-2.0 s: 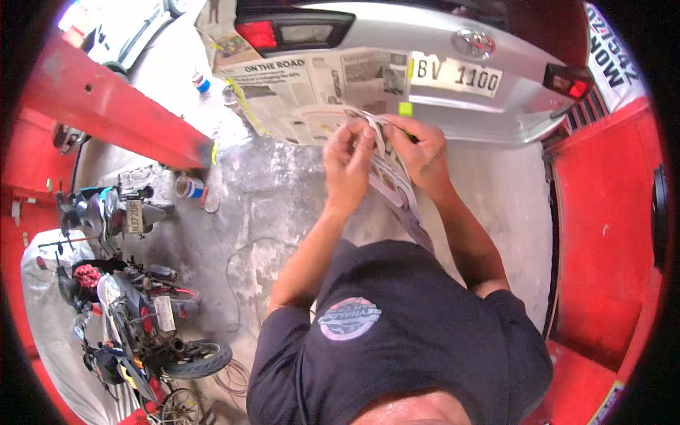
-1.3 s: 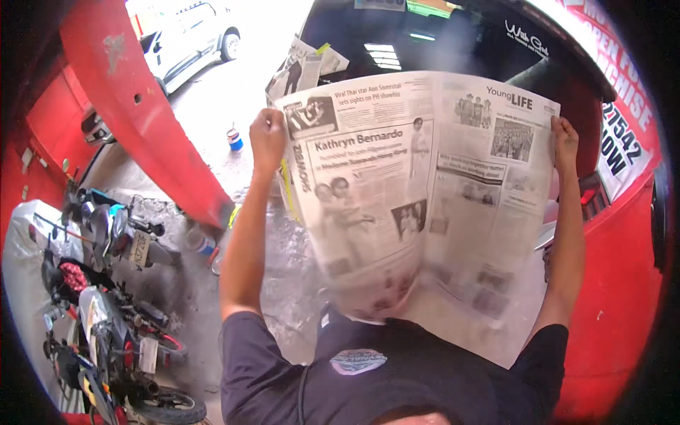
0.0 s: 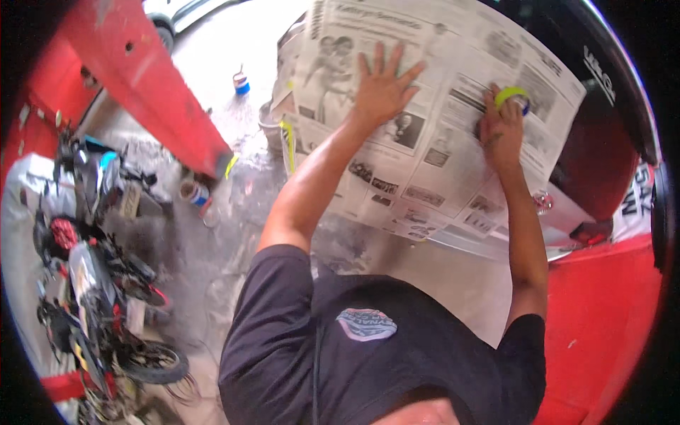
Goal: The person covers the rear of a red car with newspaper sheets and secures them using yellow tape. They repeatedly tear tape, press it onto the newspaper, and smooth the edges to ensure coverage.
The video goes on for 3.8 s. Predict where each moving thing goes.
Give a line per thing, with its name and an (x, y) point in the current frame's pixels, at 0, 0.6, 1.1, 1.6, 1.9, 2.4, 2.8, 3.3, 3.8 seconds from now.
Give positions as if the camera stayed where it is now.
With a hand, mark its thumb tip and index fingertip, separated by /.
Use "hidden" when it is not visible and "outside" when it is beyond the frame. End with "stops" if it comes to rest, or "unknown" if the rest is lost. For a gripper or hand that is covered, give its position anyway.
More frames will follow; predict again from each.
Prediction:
Showbiz newspaper sheet: (430, 117) (420, 93) (422, 70) (410, 82) (408, 80) (411, 78) (406, 66) (417, 80) (410, 80)
yellow tape roll: (512, 102) (493, 41) (492, 45) (452, 36) (425, 47) (431, 44) (438, 47) (456, 50) (447, 43)
left hand: (418, 89)/(423, 64) (365, 123)/(364, 99) (382, 90)/(387, 65) (413, 43)/(418, 25) (414, 50)/(426, 41) (417, 59)/(421, 51) (434, 64)/(437, 61) (447, 69)/(458, 51) (429, 46)/(429, 31)
right hand: (486, 112)/(485, 87) (472, 58)/(469, 31) (470, 64)/(465, 34) (447, 57)/(448, 19) (432, 51)/(427, 21) (434, 57)/(437, 46) (445, 57)/(445, 50) (469, 58)/(469, 56) (461, 57)/(463, 49)

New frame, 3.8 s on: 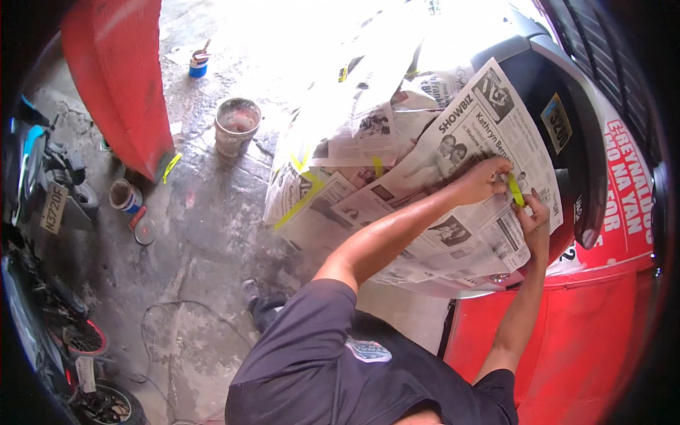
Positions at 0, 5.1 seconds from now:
left hand: (503, 188)/(510, 175) (312, 277)/(306, 270)

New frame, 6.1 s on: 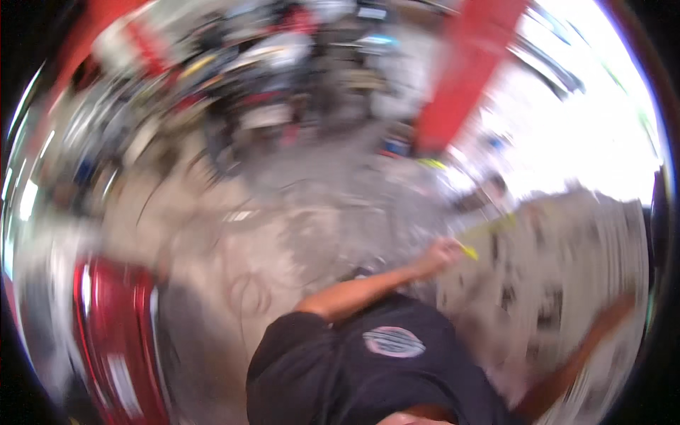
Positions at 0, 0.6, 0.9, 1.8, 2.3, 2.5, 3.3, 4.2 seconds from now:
Showbiz newspaper sheet: (558, 303) (574, 317) (578, 314) (586, 305) (562, 311) (560, 325) (580, 295) (573, 297)
yellow tape roll: hidden (625, 307) (626, 310) (626, 315) (628, 323) (633, 311) hidden hidden
piece of yellow tape: (469, 252) (592, 251) (607, 235) (630, 222) (601, 225) (589, 225) (539, 228) (528, 221)
left hand: (459, 256)/(463, 254) (561, 268)/(574, 252) (580, 260)/(598, 244) (616, 249)/(624, 235) (592, 256)/(602, 245) (540, 279)/(557, 266) (520, 263)/(528, 243) (523, 236)/(521, 240)
right hand: (614, 302)/(627, 290) (612, 308)/(622, 301) (612, 312)/(623, 302) (611, 317)/(624, 307) (623, 323)/(633, 312) (623, 314)/(633, 308) unknown

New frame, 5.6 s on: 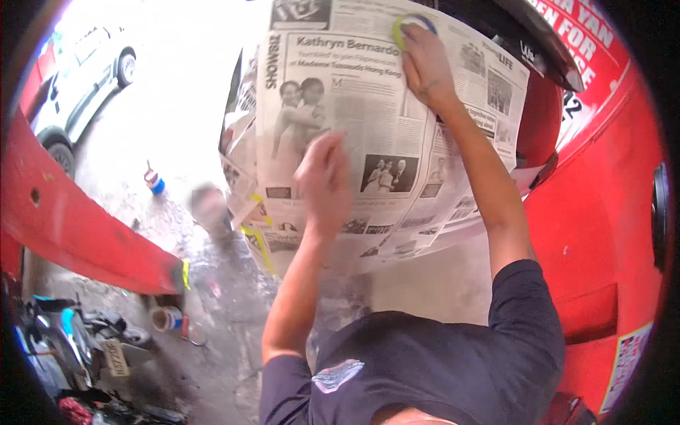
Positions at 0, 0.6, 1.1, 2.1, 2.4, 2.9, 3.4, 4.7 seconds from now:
Showbiz newspaper sheet: (393, 133) (367, 142) (364, 138) (362, 137) (357, 134) (367, 139) stops
yellow tape roll: (414, 33) (416, 66) (427, 59) (423, 57) (415, 59) (427, 49) (458, 20) (455, 34)
piece of yellow tape: hidden hidden hidden hidden hidden hidden (412, 50) outside
left hand: (331, 151)/(329, 135) (402, 74)/(405, 60) (420, 81)/(413, 77) (416, 77)/(412, 72) (401, 69)/(401, 58) (406, 61)/(402, 51) (397, 55)/(392, 51) outside/(265, 2)
right hand: (405, 54)/(404, 39) (428, 76)/(419, 63) (432, 79)/(440, 68) (437, 67)/(434, 57) (430, 64)/(420, 45) (418, 69)/(412, 57) (445, 37)/(440, 22) (445, 55)/(445, 36)

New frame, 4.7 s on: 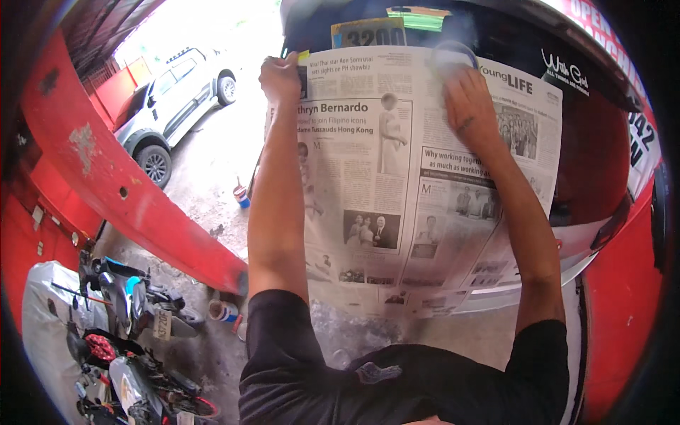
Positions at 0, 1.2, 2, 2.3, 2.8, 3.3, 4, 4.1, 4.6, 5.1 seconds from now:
Showbiz newspaper sheet: (409, 181) (390, 195) (390, 195) (390, 195) (390, 195) (407, 196) (416, 203) (422, 204) (424, 214) (381, 277)
yellow tape roll: (454, 63) (398, 225) (408, 316) (436, 326) (454, 339) (476, 321) (477, 277) (476, 278) (479, 285) (456, 406)
piece of yellow tape: hidden hidden hidden hidden (452, 320) (491, 293) (499, 257) (499, 258) (502, 262) (463, 294)
left hand: (300, 54)/(284, 64) (397, 254)/(402, 243) (390, 310)/(399, 302) (430, 321)/(435, 315) (455, 317)/(455, 317) (487, 260)/(494, 245) (500, 255)/(493, 248) (502, 255)/(494, 249) (502, 256)/(496, 251) (362, 405)/(363, 397)
right hand: (449, 91)/(440, 69) (421, 245)/(428, 239) (430, 323)/(421, 317) (439, 335)/(435, 327) (464, 328)/(459, 327) (488, 301)/(482, 303) (493, 260)/(485, 262) (492, 260)/(484, 263) (493, 267)/(491, 259) (448, 391)/(448, 389)

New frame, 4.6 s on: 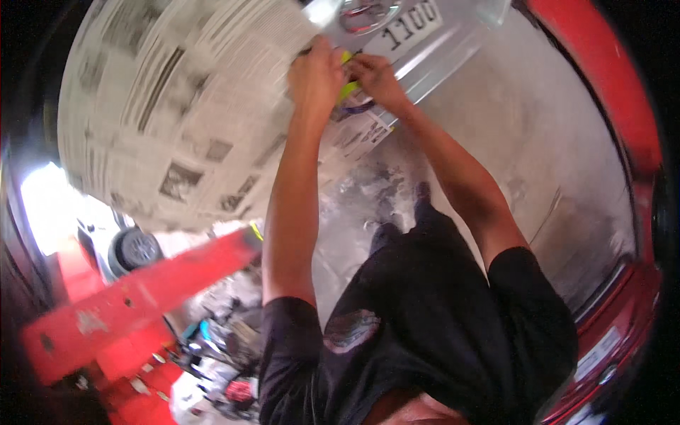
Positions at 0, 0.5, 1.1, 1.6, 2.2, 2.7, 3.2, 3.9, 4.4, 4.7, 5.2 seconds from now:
Showbiz newspaper sheet: (207, 117) (188, 176) stops
yellow tape roll: (356, 96) (485, 209) (283, 298) (276, 291) (279, 260) (259, 262) (265, 251) (279, 222) (269, 177) stops
piece of yellow tape: (345, 57) (328, 127) (328, 127) (328, 127) (328, 127) hidden hidden hidden hidden hidden hidden
piece of yellow tape: hidden hidden hidden hidden hidden hidden hidden (267, 217) (250, 174) (246, 174) hidden
left hand: (340, 52)/(329, 54) (384, 269)/(380, 259) (289, 302)/(281, 291) (293, 290)/(281, 288) (294, 259)/(283, 255) (260, 274)/(254, 261) (259, 260)/(256, 258) (250, 237)/(249, 232) (242, 184)/(234, 176) (247, 179)/(232, 175) (245, 179)/(232, 178)
right hand: (351, 67)/(347, 61) (465, 198)/(464, 195) (285, 297)/(275, 293) (282, 291)/(277, 288) (280, 253)/(279, 249) (260, 256)/(264, 252) (269, 244)/(277, 242) (265, 217)/(269, 211) (251, 173)/(252, 169) stops

